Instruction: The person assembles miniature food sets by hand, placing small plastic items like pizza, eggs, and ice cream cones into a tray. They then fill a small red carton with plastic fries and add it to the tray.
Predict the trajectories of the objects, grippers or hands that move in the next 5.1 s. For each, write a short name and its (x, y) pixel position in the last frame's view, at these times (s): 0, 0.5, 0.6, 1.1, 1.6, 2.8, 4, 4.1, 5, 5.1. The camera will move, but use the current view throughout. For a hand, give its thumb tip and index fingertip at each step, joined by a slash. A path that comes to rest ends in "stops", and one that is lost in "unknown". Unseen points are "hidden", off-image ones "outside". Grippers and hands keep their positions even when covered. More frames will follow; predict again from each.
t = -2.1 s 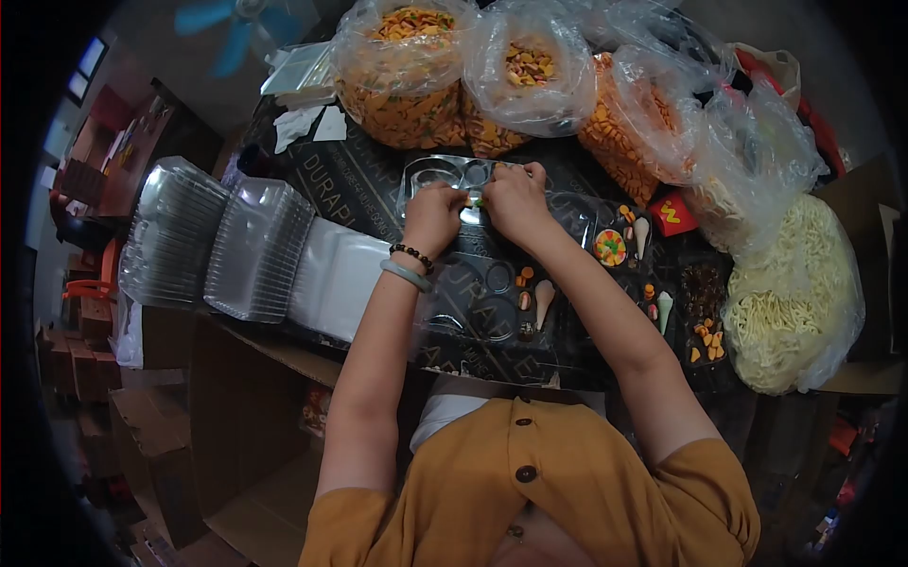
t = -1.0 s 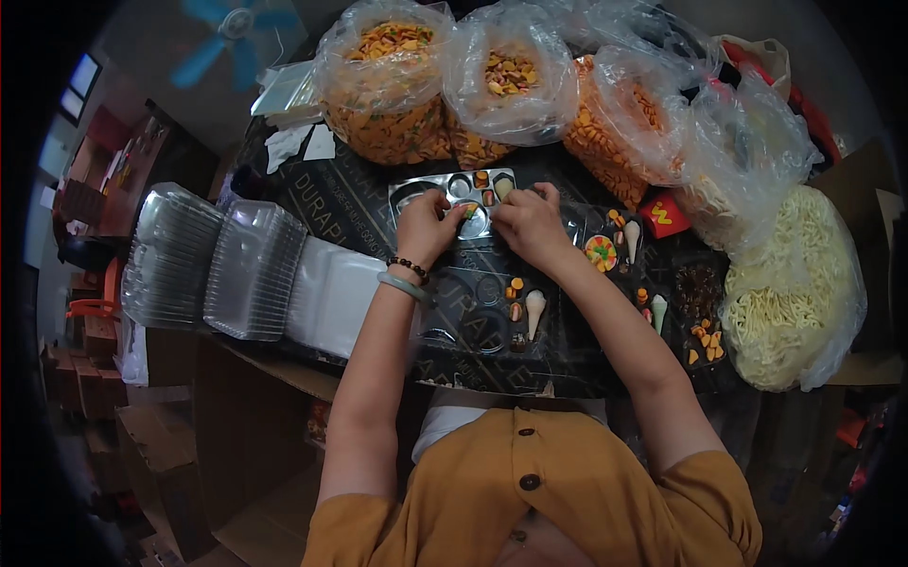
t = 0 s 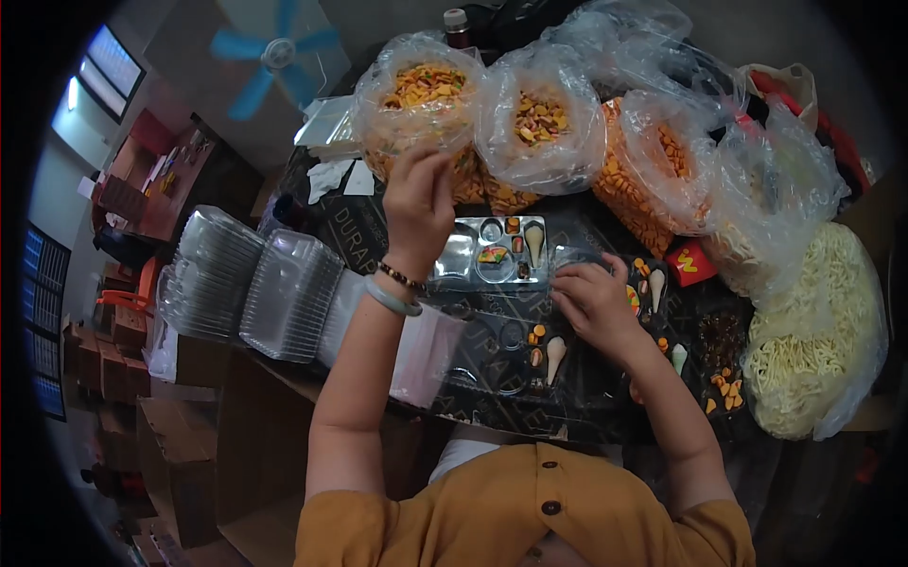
handful of miniature pizza slices: hidden hidden hidden (385, 54) (508, 275) (466, 281) (453, 256) (454, 254) (470, 257) (473, 257)
left hand: (451, 171)/(449, 161) (439, 105)/(437, 95) (428, 95)/(427, 88) (379, 46)/(385, 43) (509, 262)/(514, 255) (471, 281)/(471, 271) (465, 252)/(462, 250) (466, 250)/(464, 247) (481, 257)/(481, 254) (482, 259)/(479, 256)
right hand: (558, 298)/(557, 289) (588, 318)/(586, 309) (589, 318)/(587, 308) (585, 325)/(583, 316) (548, 256)/(537, 257) (509, 265)/(510, 259) (504, 275)/(504, 268) (508, 270)/(508, 264) (512, 262)/(513, 255) (511, 263)/(512, 256)

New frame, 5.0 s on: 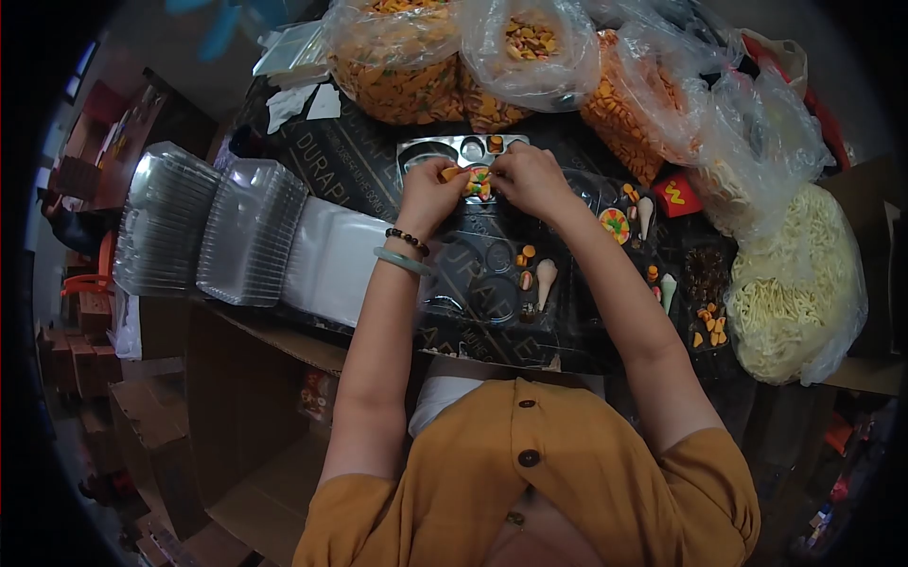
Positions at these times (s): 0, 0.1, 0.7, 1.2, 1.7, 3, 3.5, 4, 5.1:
handful of miniature pizza slices: (450, 174) (453, 175) (440, 174) (443, 175) (452, 177) (454, 180) (466, 187) (449, 190) (444, 184)
left hand: (463, 175)/(462, 172) (464, 177)/(459, 175) (466, 164)/(460, 176) (466, 170)/(467, 168) (470, 179)/(466, 177) (467, 185)/(453, 178) (482, 194)/(475, 184) (468, 192)/(453, 187) (457, 185)/(453, 182)
right hand: (497, 179)/(498, 172) (496, 181)/(497, 173) (503, 169)/(496, 164) (500, 182)/(497, 175) (497, 200)/(493, 196) (495, 193)/(499, 187) (478, 184)/(475, 178) (487, 197)/(490, 192) (479, 197)/(479, 193)

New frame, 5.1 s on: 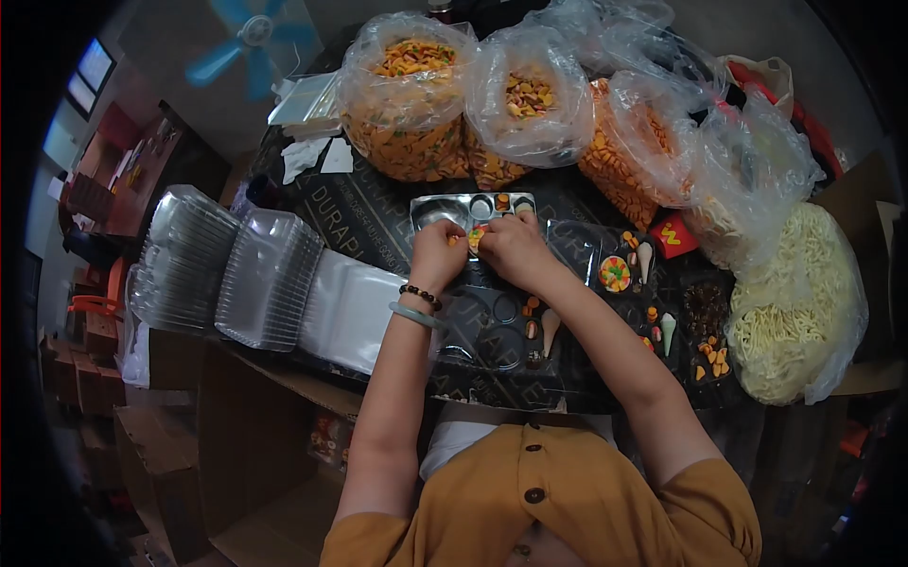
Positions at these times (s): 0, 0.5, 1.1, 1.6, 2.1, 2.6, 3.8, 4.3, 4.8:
handful of miniature pizza slices: (453, 240) (454, 239) (455, 241) (463, 241) hidden hidden (489, 358) (455, 370) (465, 352)
left hand: (464, 241)/(461, 238) (465, 240)/(461, 237) (470, 241)/(462, 238) (477, 249)/(461, 242) (473, 243)/(466, 235) (474, 242)/(479, 230) (469, 336)/(482, 328) (442, 351)/(454, 339) (453, 339)/(466, 329)
right hand: (486, 252)/(485, 248) (490, 239)/(494, 236) (490, 249)/(491, 244) (498, 259)/(502, 254) (657, 339)/(656, 335) (733, 438)/(731, 434) (514, 431)/(510, 409) (463, 399)/(458, 386) (480, 364)/(476, 352)

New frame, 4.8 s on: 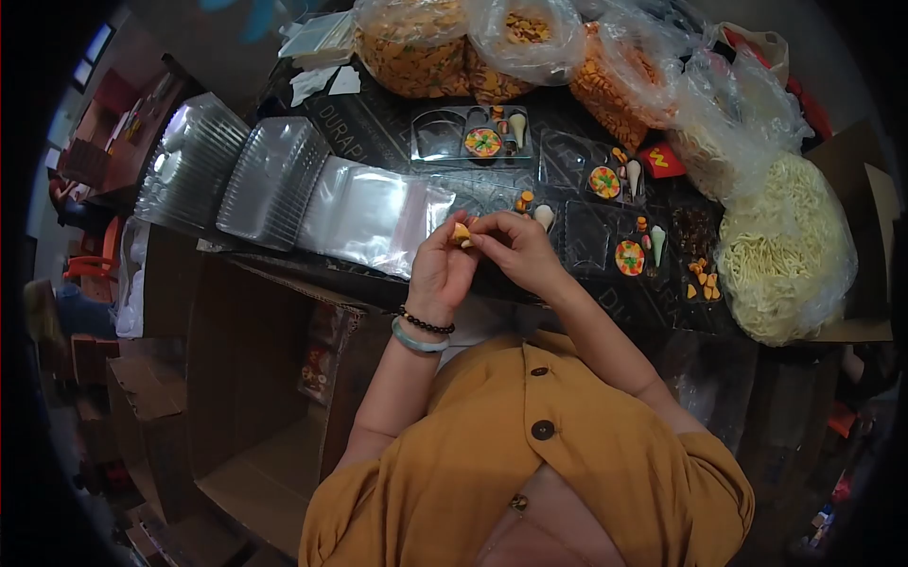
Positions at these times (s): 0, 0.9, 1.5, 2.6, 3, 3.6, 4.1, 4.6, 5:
handful of miniature pizza slices: (461, 234) (472, 225) (488, 222) (483, 222) (469, 227) (477, 230) (460, 233) (473, 227) (483, 221)
left hand: (450, 221)/(463, 212) (478, 216)/(482, 211) (499, 222)/(491, 217) (495, 224)/(490, 209) (479, 229)/(478, 212) (495, 238)/(488, 218) (476, 232)/(470, 227) (488, 231)/(489, 226) (485, 227)/(486, 209)
right hand: (476, 242)/(472, 230) (502, 214)/(503, 206) (516, 227)/(520, 224) (498, 229)/(495, 216) (517, 230)/(519, 227) (503, 233)/(504, 225) (508, 235)/(506, 229) (516, 233)/(516, 231) (507, 230)/(506, 220)

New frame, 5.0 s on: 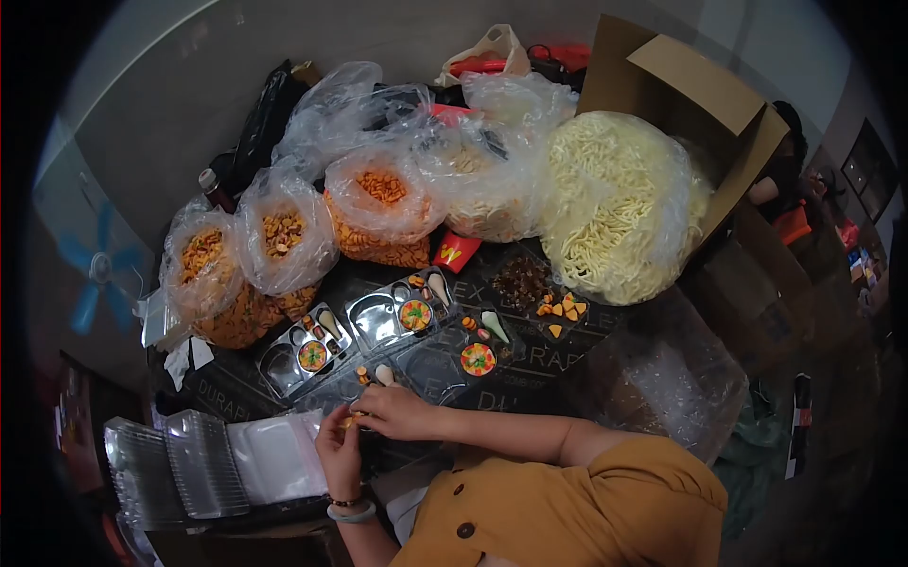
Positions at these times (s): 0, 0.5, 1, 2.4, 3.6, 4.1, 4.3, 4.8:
left hand: (351, 424)/(344, 410) (341, 425)/(338, 414) (345, 428)/(341, 417) (363, 420)/(359, 423) (362, 425)/(329, 395) (357, 424)/(352, 419) stops
right hand: (363, 420)/(359, 412) (362, 411)/(360, 406) (369, 424)/(361, 419) (377, 411)/(379, 405) (364, 419)/(358, 412) (377, 424)/(384, 420) (377, 423)/(383, 419) (376, 419)/(364, 404)

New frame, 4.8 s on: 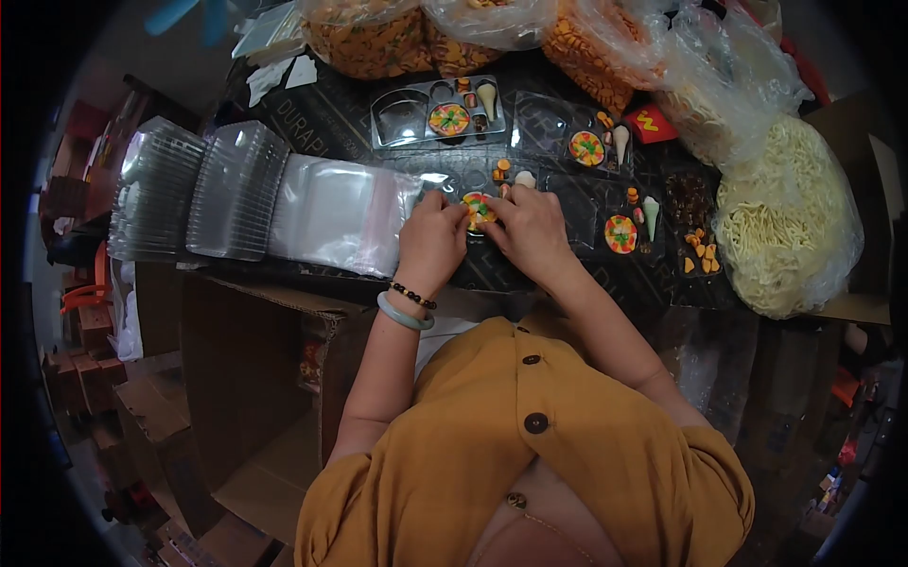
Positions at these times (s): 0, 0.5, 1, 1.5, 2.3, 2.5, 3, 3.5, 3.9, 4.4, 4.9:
miniature toy pizza slice: hidden (471, 197) (483, 185) (492, 175) (508, 95) outside hidden hidden hidden hidden hidden
left hand: (465, 220)/(463, 210) (460, 209)/(451, 158) (463, 179)/(456, 141) (437, 113)/(423, 115) (435, 123)/(424, 107) (434, 148)/(423, 127) (480, 195)/(452, 155) (498, 178)/(472, 130) (508, 226)/(495, 172) (514, 244)/(503, 197) (515, 240)/(501, 199)
right hand: (488, 225)/(486, 201) (481, 210)/(479, 195) (489, 191)/(492, 189) (500, 184)/(503, 184) (521, 97)/(513, 88) outside (512, 89)/(514, 70) (527, 183)/(532, 157) (726, 76)/(728, 68) (682, 62)/(701, 47) (680, 66)/(681, 49)

